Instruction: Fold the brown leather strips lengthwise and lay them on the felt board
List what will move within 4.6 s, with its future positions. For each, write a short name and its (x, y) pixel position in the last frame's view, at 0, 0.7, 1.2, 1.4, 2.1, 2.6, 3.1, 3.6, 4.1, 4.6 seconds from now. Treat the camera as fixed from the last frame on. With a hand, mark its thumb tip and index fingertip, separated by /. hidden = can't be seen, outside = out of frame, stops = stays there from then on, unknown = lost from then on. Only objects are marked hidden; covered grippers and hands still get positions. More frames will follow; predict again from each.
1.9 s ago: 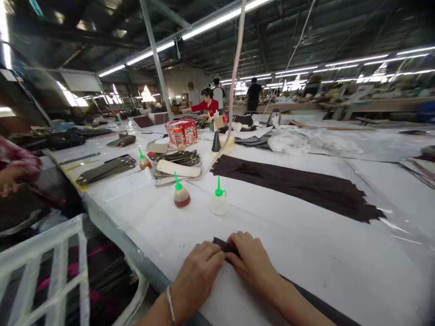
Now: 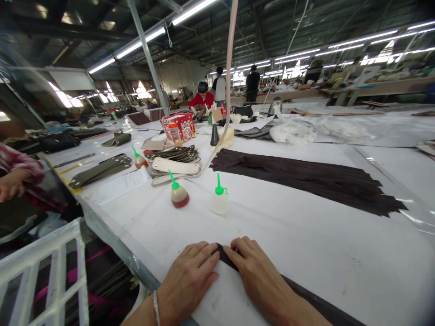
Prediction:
dark brown leather strip: (306, 294) (298, 287) (334, 309) (339, 313) (360, 323) outside outside outside outside outside
left hand: (212, 271)/(223, 256) (209, 269)/(220, 253) (211, 261)/(225, 261) (212, 255)/(231, 248) (221, 262)/(243, 256) (233, 260)/(257, 258) (259, 287)/(280, 278) (255, 293)/(294, 285) (256, 294)/(300, 291) outside
right hand: (235, 261)/(222, 255) (238, 263)/(215, 246) (250, 260)/(238, 263) (249, 263)/(241, 267) (267, 279)/(257, 277) (289, 288)/(282, 296) (306, 303)/(302, 307) (341, 324)/outside outside outside

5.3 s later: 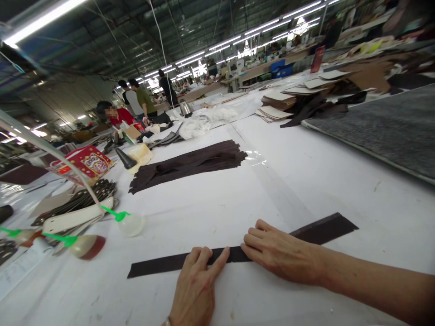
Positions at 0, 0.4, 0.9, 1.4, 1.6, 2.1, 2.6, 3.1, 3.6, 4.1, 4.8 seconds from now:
dark brown leather strip: (241, 254) (242, 253) (231, 255) (232, 255) (237, 255) (239, 256) (245, 256) (257, 257) (266, 254) (277, 254) (243, 258)
left hand: (205, 272)/(229, 247) (205, 268)/(231, 248) (247, 265)/(263, 248) (244, 265)/(274, 244) (246, 263)/(274, 244) (257, 259)/(288, 244) (270, 258)/(295, 250) (281, 252)/(310, 244) (297, 250)/(326, 241) (311, 253)/(340, 240) (288, 252)/(299, 238)
right hand: (252, 249)/(258, 259) (270, 249)/(273, 257) (277, 251)/(278, 254) (307, 248)/(301, 250) (318, 248)/(308, 248) (339, 249)/(327, 248) (360, 248)/(350, 251) (381, 251)/(362, 249) (394, 253)/(369, 245) (431, 260)/(382, 243) (365, 261)/(323, 235)

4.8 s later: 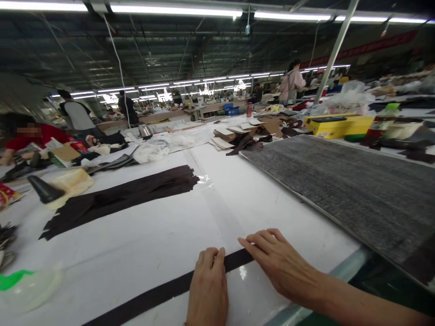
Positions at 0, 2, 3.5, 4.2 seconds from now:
dark brown leather strip: (179, 285) (144, 182) hidden hidden
dark brown leather strip: (425, 263) (425, 263) (425, 263) outside
left hand: (219, 266)/(227, 251) (69, 194)/(60, 197) (232, 213)/(237, 209) (386, 265)/(415, 248)
right hand: (261, 257)/(239, 244) (207, 168)/(201, 165) outside/(431, 263) outside/(424, 271)

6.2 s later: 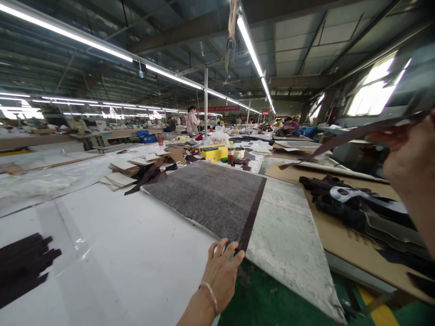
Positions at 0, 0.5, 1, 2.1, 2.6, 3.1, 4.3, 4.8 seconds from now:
left hand: (232, 264)/(246, 253) (204, 260)/(211, 251) outside unknown

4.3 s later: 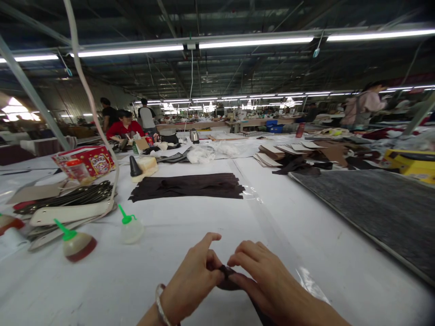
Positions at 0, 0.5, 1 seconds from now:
dark brown leather strip: (262, 313) (231, 289) (264, 306)
right hand: (238, 271)/(231, 274) (239, 272)/(236, 284) (252, 247)/(251, 258)

